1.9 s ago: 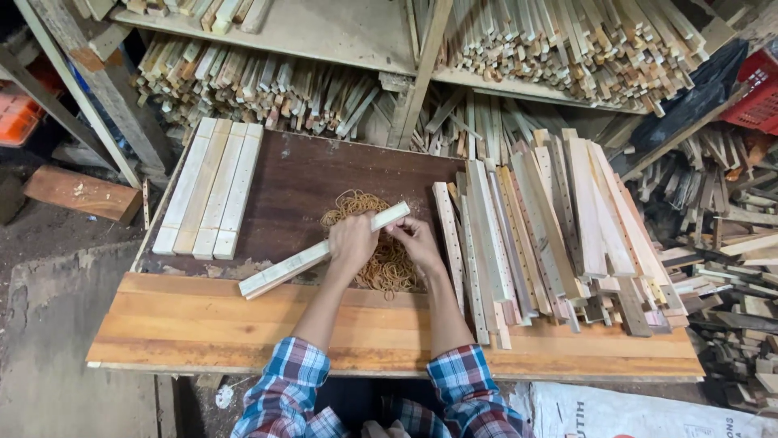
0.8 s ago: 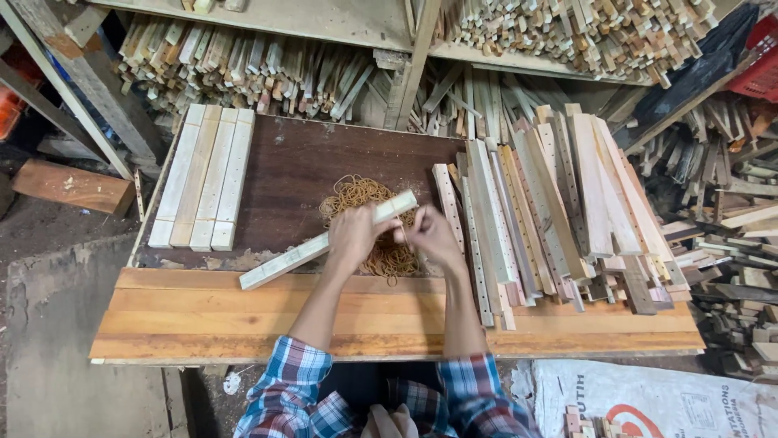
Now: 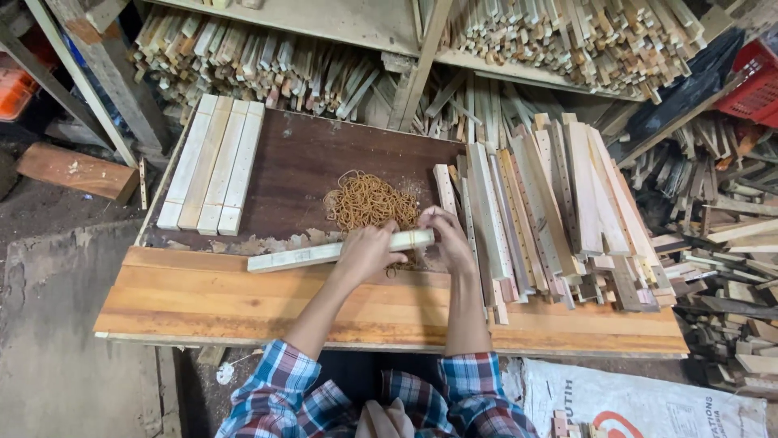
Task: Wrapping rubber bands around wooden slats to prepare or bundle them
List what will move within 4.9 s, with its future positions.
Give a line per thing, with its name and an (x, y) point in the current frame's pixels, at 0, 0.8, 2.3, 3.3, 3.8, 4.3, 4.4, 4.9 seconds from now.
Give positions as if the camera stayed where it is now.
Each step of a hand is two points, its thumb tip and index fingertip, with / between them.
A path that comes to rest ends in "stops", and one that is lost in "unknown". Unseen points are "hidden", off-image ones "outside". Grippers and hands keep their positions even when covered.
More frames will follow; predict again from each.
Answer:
pinkish wooden slat bundle: (339, 251) (368, 196) (309, 242) (314, 239) (327, 248) (330, 250) (326, 246) (329, 205)
left hand: (403, 263)/(396, 238) (385, 212)/(380, 205) (356, 241)/(348, 228) (364, 235)/(354, 218) (379, 247)/(375, 233) (376, 262)/(374, 253) (376, 259)/(374, 253) (340, 225)/(342, 228)
right hand: (420, 223)/(416, 220) (399, 255)/(387, 260) (346, 163)/(352, 164) (375, 238)/(388, 220) (431, 221)/(409, 212) (398, 274)/(394, 252) (395, 271)/(392, 252) (349, 257)/(350, 234)

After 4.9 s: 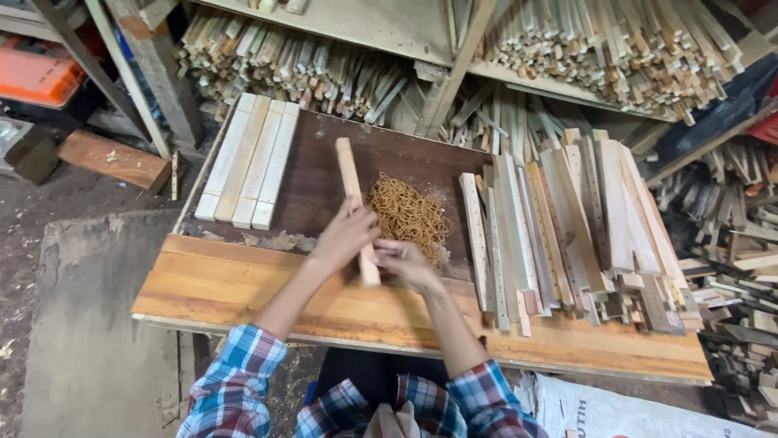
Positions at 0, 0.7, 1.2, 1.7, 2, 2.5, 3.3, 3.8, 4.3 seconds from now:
pinkish wooden slat bundle: (356, 209) (290, 161) stops
pale wooden slat bundle: (475, 238) (475, 238) (475, 238) (472, 224) (479, 225) (488, 227) (472, 236) (461, 234) (341, 246)
left hand: (364, 229)/(366, 232) (293, 187)/(299, 175) (357, 206)/(364, 182) (475, 264)/(457, 241) (480, 269)/(470, 244) (481, 246)/(466, 236) (476, 248)/(470, 244) (426, 277)/(426, 248) (356, 270)/(353, 242)
right hand: (372, 261)/(373, 238) (285, 204)/(289, 195) (350, 229)/(356, 200) (499, 271)/(504, 261) (504, 273)/(511, 261) (475, 281)/(480, 266) (466, 293)/(468, 281) (481, 218)/(489, 207) (416, 231)/(425, 222)

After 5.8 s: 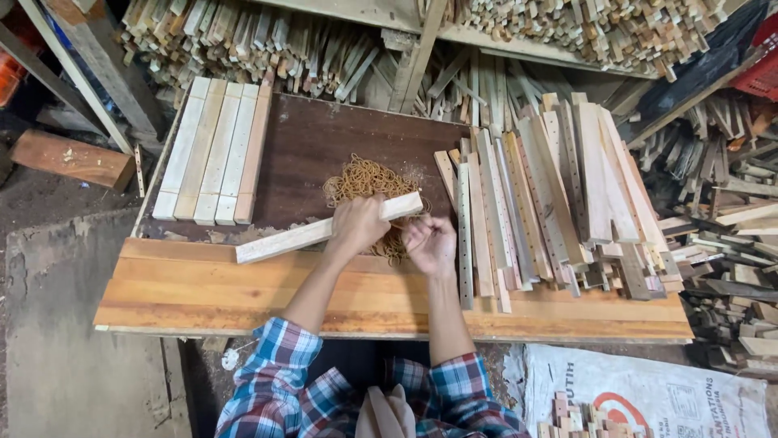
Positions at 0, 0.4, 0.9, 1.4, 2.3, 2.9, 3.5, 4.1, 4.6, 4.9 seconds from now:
pale wooden slat bundle: (329, 229) (332, 243) (333, 242) (338, 239) (349, 203) (398, 200) (323, 238) stops
left hand: (388, 227)/(383, 210) (390, 249)/(393, 223) (388, 245)/(402, 211) (390, 241)/(399, 221) (381, 237)/(417, 200) (388, 237)/(380, 224) (373, 241)/(366, 226) stops
right hand: (432, 217)/(431, 223) (404, 235)/(405, 212) (389, 246)/(404, 220) (456, 238)/(434, 224) (395, 258)/(397, 255) (439, 195)/(428, 191) (418, 191)/(413, 197) (387, 168)/(385, 161) (429, 164)/(415, 154) (410, 214)/(422, 199)

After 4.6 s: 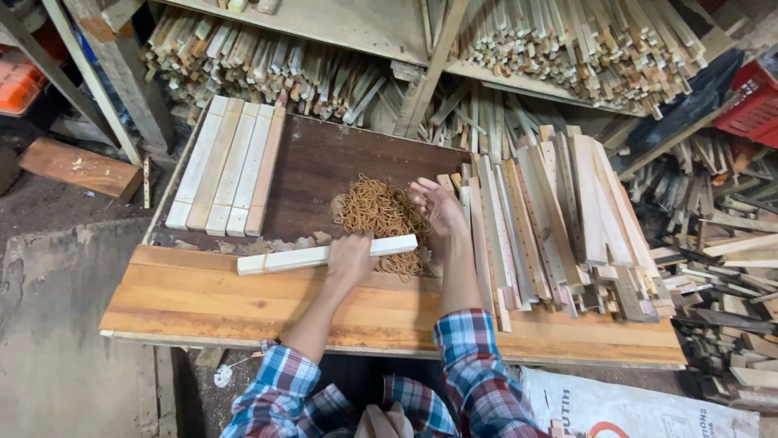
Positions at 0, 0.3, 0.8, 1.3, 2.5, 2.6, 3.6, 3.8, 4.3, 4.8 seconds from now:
pale wooden slat bundle: (327, 255) (330, 253) (334, 252) (336, 266) (289, 175) stops
drilled wooden slat bundle: (469, 249) (469, 249) (469, 249) (469, 249) (469, 249) (469, 249) (469, 249) (477, 240) (484, 243) (448, 256)
left hand: (375, 265)/(367, 246) (378, 262)/(370, 244) (390, 253)/(386, 232) (397, 275)/(392, 256) (305, 192)/(307, 179) (297, 187)/(303, 176) (461, 283)/(454, 262) (474, 282)/(460, 258) (476, 268)/(454, 252) (441, 279)/(436, 265)
right hand: (432, 187)/(419, 178) (415, 234)/(425, 220) (388, 300)/(399, 293) (416, 244)/(412, 234) (288, 213)/(289, 209) (281, 206)/(285, 205) (474, 292)/(483, 277) (471, 295)/(483, 273) (456, 303)/(473, 281) (447, 296)/(440, 288)

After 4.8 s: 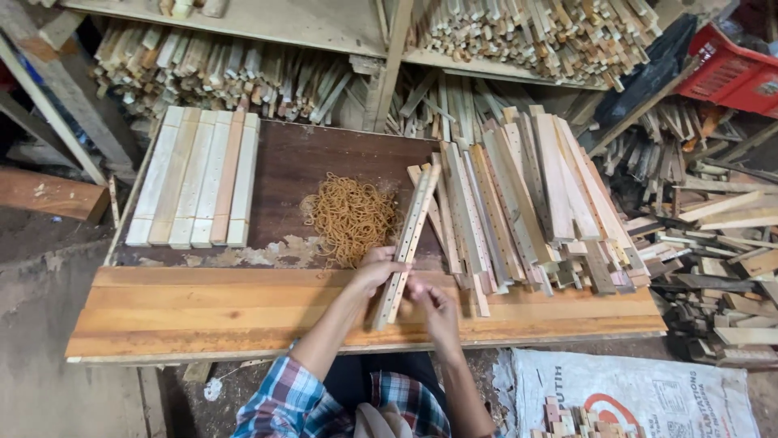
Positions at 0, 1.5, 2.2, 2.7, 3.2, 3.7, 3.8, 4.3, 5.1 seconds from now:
drilled wooden slat bundle: (407, 246) (303, 254) (300, 256) (298, 257) (300, 256) (300, 243) (300, 244) (306, 258) (356, 210)
left hand: (412, 270)/(408, 256) (363, 249)/(362, 236) (361, 255)/(356, 239) (359, 255)/(354, 240) (360, 257)/(356, 242) (355, 235)/(361, 220) (357, 240)/(362, 225) (365, 263)/(362, 241) (355, 232)/(342, 201)
right hand: (416, 286)/(410, 278) (391, 223)/(385, 215) (366, 189)/(370, 184) (385, 169)/(383, 186) (375, 245)/(372, 228) (433, 277)/(390, 306) (422, 261)/(404, 241) (381, 227)/(379, 224) (384, 247)/(376, 256)

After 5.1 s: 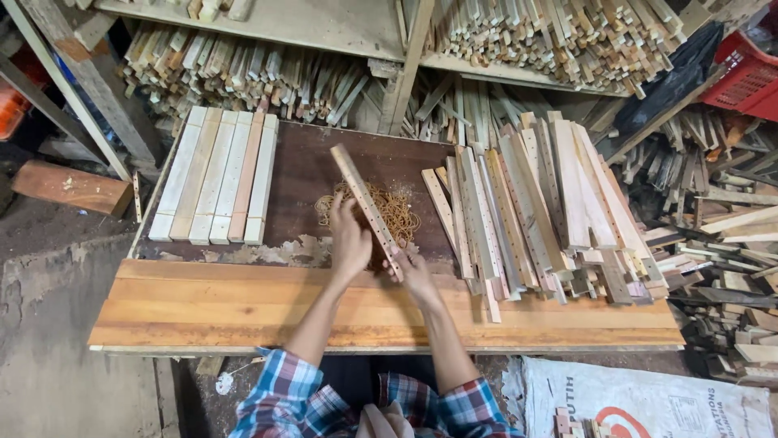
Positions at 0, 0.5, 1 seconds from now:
drilled wooden slat bundle: (368, 212) (368, 219) (320, 252)
left hand: (367, 233)/(355, 202) (378, 243)/(370, 223) (354, 258)/(344, 249)
right hand: (396, 249)/(388, 258) (388, 232)/(381, 243) (397, 209)/(396, 205)

